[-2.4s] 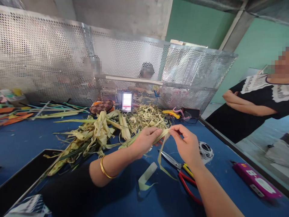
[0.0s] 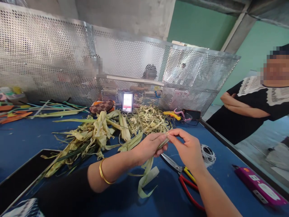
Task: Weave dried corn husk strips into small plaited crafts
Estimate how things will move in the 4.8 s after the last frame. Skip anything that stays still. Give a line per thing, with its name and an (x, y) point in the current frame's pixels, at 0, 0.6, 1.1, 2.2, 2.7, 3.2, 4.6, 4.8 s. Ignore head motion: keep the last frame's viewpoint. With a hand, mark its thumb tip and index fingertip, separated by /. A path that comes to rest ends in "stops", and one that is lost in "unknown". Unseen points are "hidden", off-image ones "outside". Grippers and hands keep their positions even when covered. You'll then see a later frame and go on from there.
pale green corn husk bundle: (164, 140) (167, 135) (154, 135) (161, 140) (165, 138) (166, 139) (156, 138) (152, 138)
curled pale corn husk strip: (147, 180) (147, 180) (148, 178) (155, 160) (156, 161) hidden hidden hidden
left hand: (169, 136)/(167, 146) (167, 136)/(164, 146) (157, 133)/(158, 138) (164, 137)/(165, 147) (168, 139)/(167, 151) (168, 142)/(166, 152) (157, 132)/(159, 133) (153, 128)/(154, 128)
right hand: (169, 135)/(168, 139) (171, 133)/(168, 134) (158, 160)/(158, 162) (167, 137)/(168, 143) (168, 138)/(167, 134) (169, 135)/(168, 139) (161, 143)/(156, 145) (157, 148)/(152, 149)

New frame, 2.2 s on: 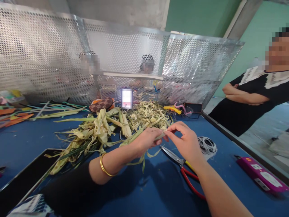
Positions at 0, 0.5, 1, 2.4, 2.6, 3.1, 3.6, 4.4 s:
pale green corn husk bundle: (161, 134) (165, 132) (166, 133) (156, 133) (152, 133) (145, 140) (156, 129) (166, 133)
left hand: (164, 131)/(165, 141) (168, 133)/(168, 145) (168, 136)/(166, 145) (156, 126)/(159, 128) (152, 123)/(154, 123) (148, 121)/(148, 121) (154, 120)/(155, 129) (165, 132)/(164, 143)
right hand: (167, 131)/(168, 137) (168, 132)/(167, 128) (168, 129)/(168, 133) (161, 138)/(156, 139) (157, 143)/(152, 144) (146, 156)/(146, 159) (164, 130)/(161, 128) (169, 126)/(168, 127)

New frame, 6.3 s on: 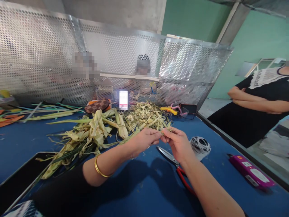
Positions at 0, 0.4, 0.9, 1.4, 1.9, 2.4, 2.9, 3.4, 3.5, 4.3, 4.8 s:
pale green corn husk bundle: (163, 132) (164, 131) (140, 149) (139, 152) (135, 148) (138, 155) (135, 149) (133, 146) (133, 146) (133, 146) (129, 143)
red and yellow handled scissors: (177, 163) (177, 163) (177, 164) (152, 182) (152, 182) (152, 182) (152, 182) (169, 184) (175, 190) (171, 150) (167, 163)
spool of white thread: (200, 148) (200, 148) (200, 148) (200, 148) (200, 148) (200, 148) (183, 140) stops
left hand: (163, 133)/(165, 143) (162, 134)/(162, 143) (156, 127)/(157, 134) (156, 130)/(157, 135) (153, 135)/(152, 138) (156, 143)/(153, 145) (151, 138)/(149, 139) (149, 134)/(146, 136) (149, 134)/(146, 135) (150, 137)/(148, 139) (147, 135)/(146, 137)
right hand: (162, 129)/(164, 136) (169, 124)/(168, 128) (191, 174)/(189, 169) (181, 148)/(179, 149) (170, 150)/(166, 151) (153, 177)/(149, 176) (183, 137)/(186, 128) (195, 201)/(175, 168) (198, 205)/(177, 171) (172, 151)/(173, 153) (174, 177)/(174, 165)

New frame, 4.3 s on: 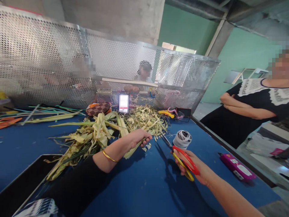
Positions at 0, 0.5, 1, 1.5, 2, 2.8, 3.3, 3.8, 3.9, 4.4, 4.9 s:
red and yellow handled scissors: (173, 149) (168, 161) stops
spool of white thread: (182, 140) (182, 140) (182, 140) (182, 140) (182, 140) (182, 140) (182, 140) (182, 140) (174, 140) (177, 150) (175, 151)
right hand: (171, 151)/(172, 153) (174, 175)/(173, 165) (170, 140)/(170, 143) (171, 146)/(169, 147) (179, 148)/(176, 149) (171, 137)/(169, 138) (167, 137)/(166, 139) (172, 146)/(169, 146) (174, 154)/(171, 156) (210, 165)/(209, 169) (178, 208)/outside

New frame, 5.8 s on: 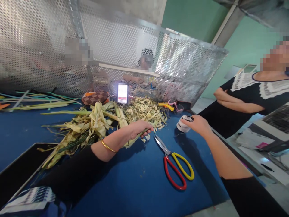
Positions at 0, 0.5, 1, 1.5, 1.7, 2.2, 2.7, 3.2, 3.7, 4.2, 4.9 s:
pale green corn husk bundle: (137, 136) (136, 134) (135, 134) (143, 140) (144, 140) (143, 142) (142, 141) (170, 142) (157, 125) (167, 127) (169, 126)
left hand: (152, 129)/(152, 132) (150, 123)/(150, 125) (152, 120)/(152, 123) (162, 126)/(159, 130) (160, 124)/(158, 128) (160, 124)/(160, 129) (162, 127)/(159, 133) (164, 142)/(160, 148) (155, 122)/(155, 127) (164, 128)/(163, 133) (167, 127)/(164, 132)
right hand: (181, 120)/(189, 123) (164, 133)/(163, 131) (168, 117)/(166, 118) (156, 132)/(156, 133) (162, 125)/(163, 131) (170, 121)/(171, 126) (176, 118)/(177, 122) (170, 123)/(172, 127) (160, 133)/(159, 138) (165, 125)/(168, 127) (167, 125)/(169, 126)

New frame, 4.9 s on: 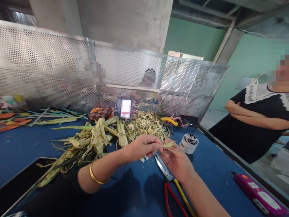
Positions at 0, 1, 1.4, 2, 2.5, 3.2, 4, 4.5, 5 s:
pale green corn husk bundle: (166, 145) (164, 142) (158, 149) (154, 143) (155, 147) (134, 177) (124, 208) (127, 208) (123, 211)
left hand: (163, 146)/(161, 153) (160, 142)/(159, 149) (154, 150)/(155, 153) (153, 140)/(154, 144) (160, 143)/(157, 146) (152, 153)/(152, 157) (138, 169)/(139, 170) (139, 169)/(138, 169) (139, 173)/(136, 169)
right hand: (165, 143)/(167, 145) (160, 145)/(162, 150) (162, 149)/(160, 154) (158, 149)/(158, 154) (159, 149)/(161, 152) (155, 153)/(155, 158) (141, 170)/(142, 171) (139, 172)/(140, 176) (139, 172)/(141, 175)

